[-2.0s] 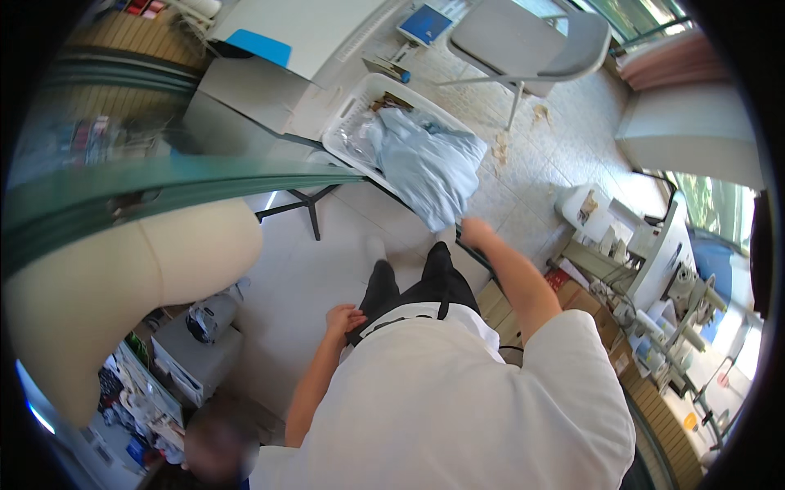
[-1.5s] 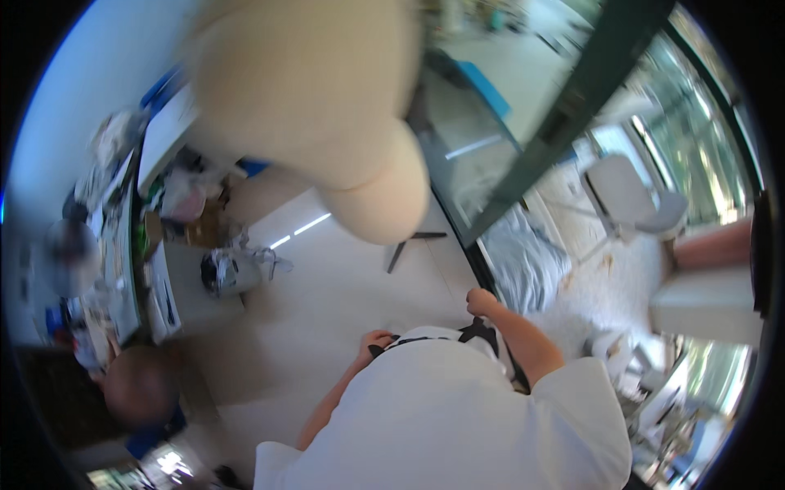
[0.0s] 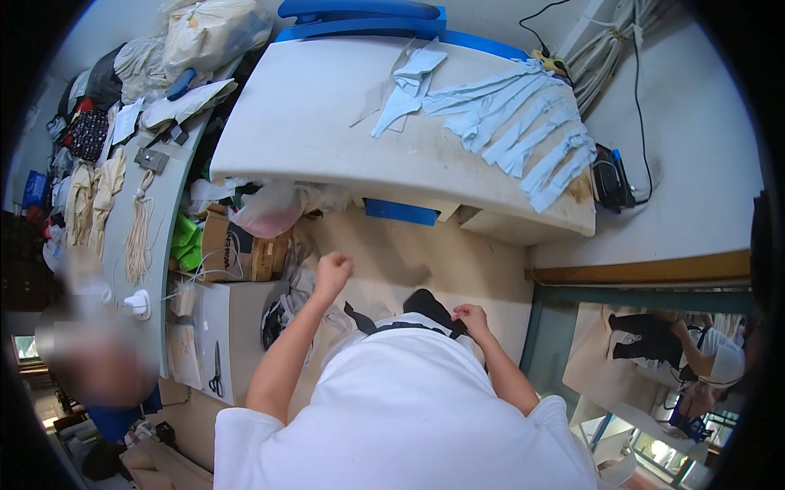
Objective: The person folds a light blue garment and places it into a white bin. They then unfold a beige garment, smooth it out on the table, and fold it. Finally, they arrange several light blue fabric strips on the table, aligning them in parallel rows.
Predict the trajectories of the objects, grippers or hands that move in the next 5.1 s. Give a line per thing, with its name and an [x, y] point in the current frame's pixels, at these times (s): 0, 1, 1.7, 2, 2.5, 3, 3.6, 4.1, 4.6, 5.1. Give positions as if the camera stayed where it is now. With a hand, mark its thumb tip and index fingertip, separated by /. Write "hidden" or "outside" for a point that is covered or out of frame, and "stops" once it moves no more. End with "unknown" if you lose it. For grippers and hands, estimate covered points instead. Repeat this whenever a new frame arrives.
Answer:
light blue fabric panel: [418, 67] [415, 54] [373, 59] [368, 44] [380, 52] [378, 55] [335, 2] [268, 45] [292, 128] [293, 116]
light blue fabric panel with gray pattern pieces: [392, 108] [407, 100] [336, 94] [342, 84] [351, 79] stops
left hand: [349, 262]/[351, 262] [400, 117]/[387, 115] [310, 96]/[306, 90] [332, 87]/[333, 67] [356, 81]/[361, 73] [357, 74]/[363, 67] [346, 50]/[336, 37] [253, 101]/[249, 84] [242, 166]/[238, 149] [288, 146]/[276, 128]
right hand: [459, 313]/[454, 310] [412, 164]/[410, 169] [395, 142]/[394, 147] [398, 140]/[397, 145] [387, 123]/[386, 130] [401, 66]/[400, 75] outside [296, 31]/[301, 33] [334, 114]/[336, 115] [343, 105]/[345, 110]

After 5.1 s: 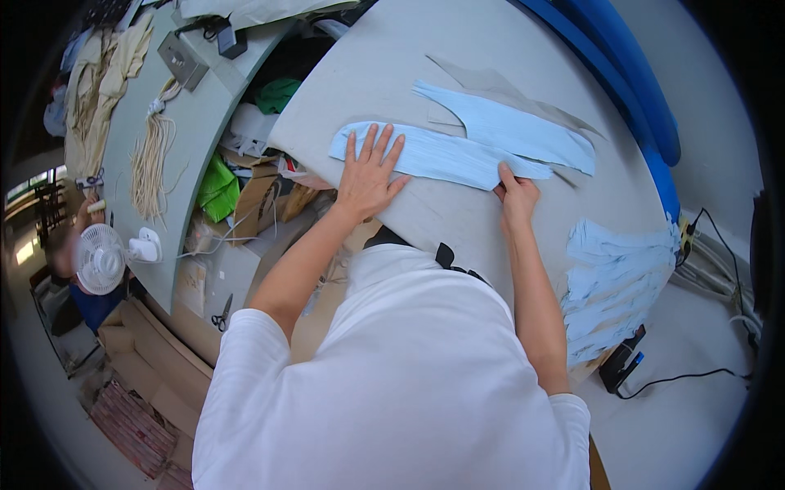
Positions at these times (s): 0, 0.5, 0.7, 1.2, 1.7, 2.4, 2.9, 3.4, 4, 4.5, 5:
light blue fabric strip: [621, 235] [621, 235] [621, 235] [621, 235] [622, 228] [622, 232] [631, 239] [623, 213] [598, 184] [600, 174] [582, 169]
left hand: [405, 176]/[401, 138] [384, 156]/[379, 123] [434, 158]/[434, 126] [584, 230]/[590, 212] [578, 219]/[577, 207] [588, 217]/[588, 206] [610, 227]/[609, 224] [599, 215]/[596, 209] [533, 194]/[534, 193] [537, 193]/[544, 178] [568, 251]/[569, 243]
right hand: [503, 164]/[500, 165] [593, 289]/[593, 285] [615, 370]/[624, 374] [607, 378]/[622, 381] [592, 347]/[601, 343] [544, 319]/[549, 313] [609, 264]/[593, 248] [650, 220]/[645, 211] [670, 190]/[667, 182] [665, 212]/[670, 212] [662, 234]/[662, 233]

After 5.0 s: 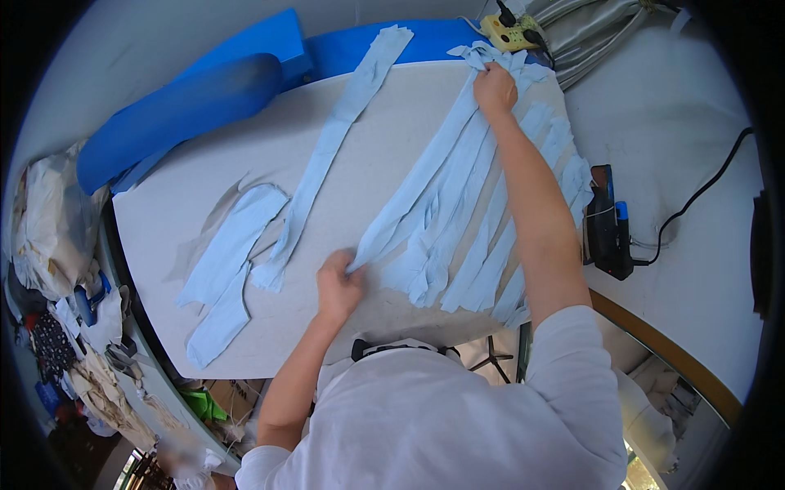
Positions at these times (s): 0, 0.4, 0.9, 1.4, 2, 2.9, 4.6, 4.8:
light blue fabric strip: [424, 165] [405, 178] [400, 185] [404, 180] [403, 187] [397, 198] stops
left hand: [362, 265]/[352, 262] [338, 291]/[330, 295] [342, 288]/[338, 284] [341, 261]/[328, 253] [339, 280]/[330, 279] [323, 289]/[323, 279] [387, 257]/[384, 249] [382, 262]/[376, 251]
right hand: [482, 71]/[485, 68] [481, 64]/[483, 68] [494, 53]/[496, 54] [451, 216]/[446, 212] [398, 294]/[392, 291] [390, 326]/[386, 322] [405, 193]/[403, 175] [405, 192]/[402, 175]

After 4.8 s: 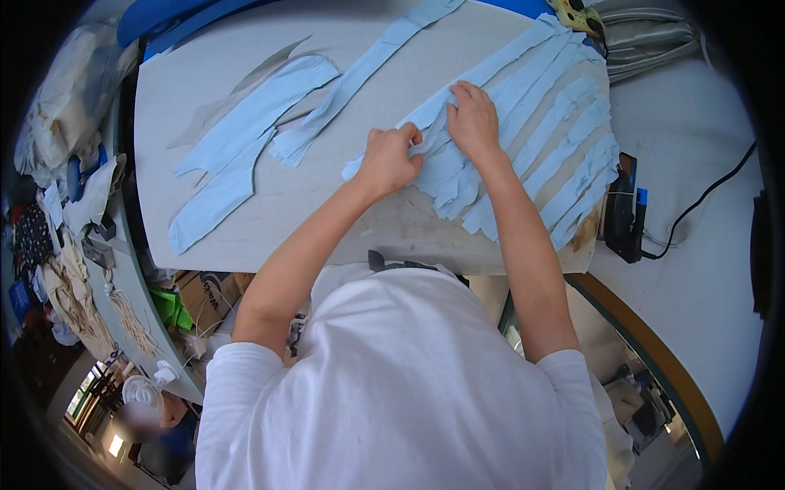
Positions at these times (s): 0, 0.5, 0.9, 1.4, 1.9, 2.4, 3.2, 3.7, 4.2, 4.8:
light blue fabric strip: [445, 96] [446, 100] [445, 100] [443, 103] [442, 102] [433, 109] [436, 86] [443, 86] [426, 100] [413, 79]
left hand: [418, 157]/[414, 145] [384, 181]/[375, 171] [378, 172]/[368, 159] [395, 190]/[383, 163] [381, 175]/[374, 173] [361, 176]/[345, 170] [328, 146]/[323, 145] [337, 155]/[337, 154] [329, 175]/[329, 174] [315, 174]/[314, 175]
right hand: [453, 103]/[455, 87] [454, 102]/[456, 87] [454, 103]/[457, 87] [454, 103]/[457, 87] [454, 103]/[457, 86] [441, 101]/[452, 85] [416, 232]/[414, 231] [393, 188]/[379, 194] [499, 38]/[488, 31] outside

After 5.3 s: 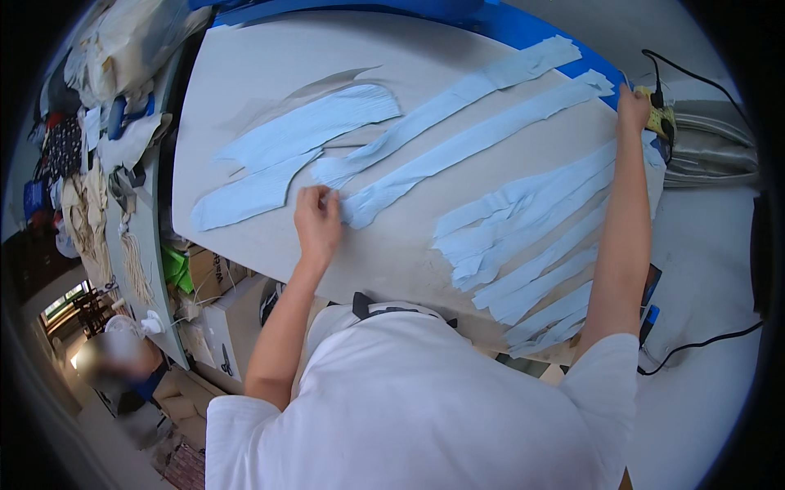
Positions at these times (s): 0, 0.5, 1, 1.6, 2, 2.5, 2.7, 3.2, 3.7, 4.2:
light blue fabric panel: [249, 196] [249, 196] [249, 196] [249, 196] [249, 196] [249, 196] [238, 195] [252, 159] [257, 147] [255, 141]
light blue fabric panel with gray pattern pieces: [304, 122] [304, 122] [304, 122] [292, 120] [277, 102] [243, 94] stops
left hand: [333, 195]/[328, 188] [346, 163]/[341, 145] [351, 169]/[346, 160] [325, 145]/[327, 116] [311, 90]/[309, 76] [291, 124]/[287, 110] [297, 167]/[294, 154] [280, 106]/[276, 92] [293, 82]/[294, 68] [322, 103]/[321, 87]
right hand: [618, 86]/[625, 91] [395, 258]/[394, 252] [401, 271]/[400, 268] [404, 263]/[403, 265] [411, 261]/[408, 263] stops

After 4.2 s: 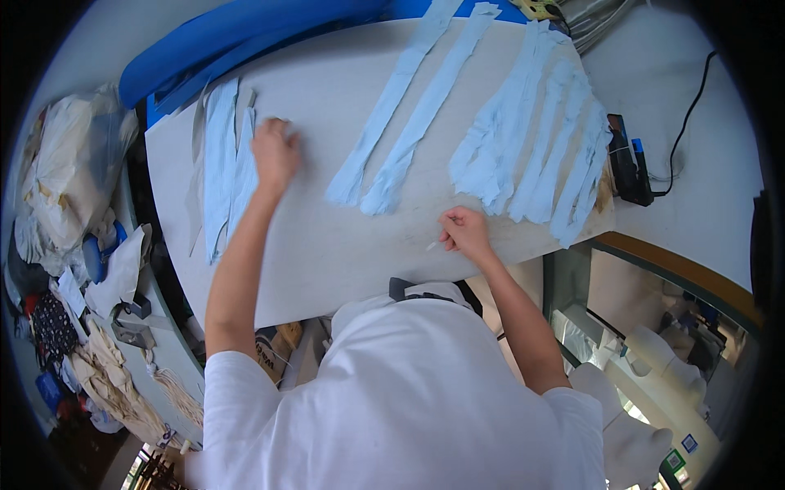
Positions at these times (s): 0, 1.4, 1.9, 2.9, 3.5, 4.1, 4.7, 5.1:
left hand: [293, 137]/[285, 123] [394, 194]/[392, 181] [473, 179]/[468, 163] [534, 203]/[521, 200] [527, 203]/[530, 199] [545, 225]/[534, 221] [559, 220]/[558, 223] [542, 230]/[542, 232]
right hand: [442, 219]/[440, 222] [482, 240]/[477, 243] [546, 246]/[542, 243] [525, 212]/[521, 219] [561, 235]/[556, 230] [545, 219]/[547, 226] [569, 222]/[557, 227] [583, 110]/[579, 109]

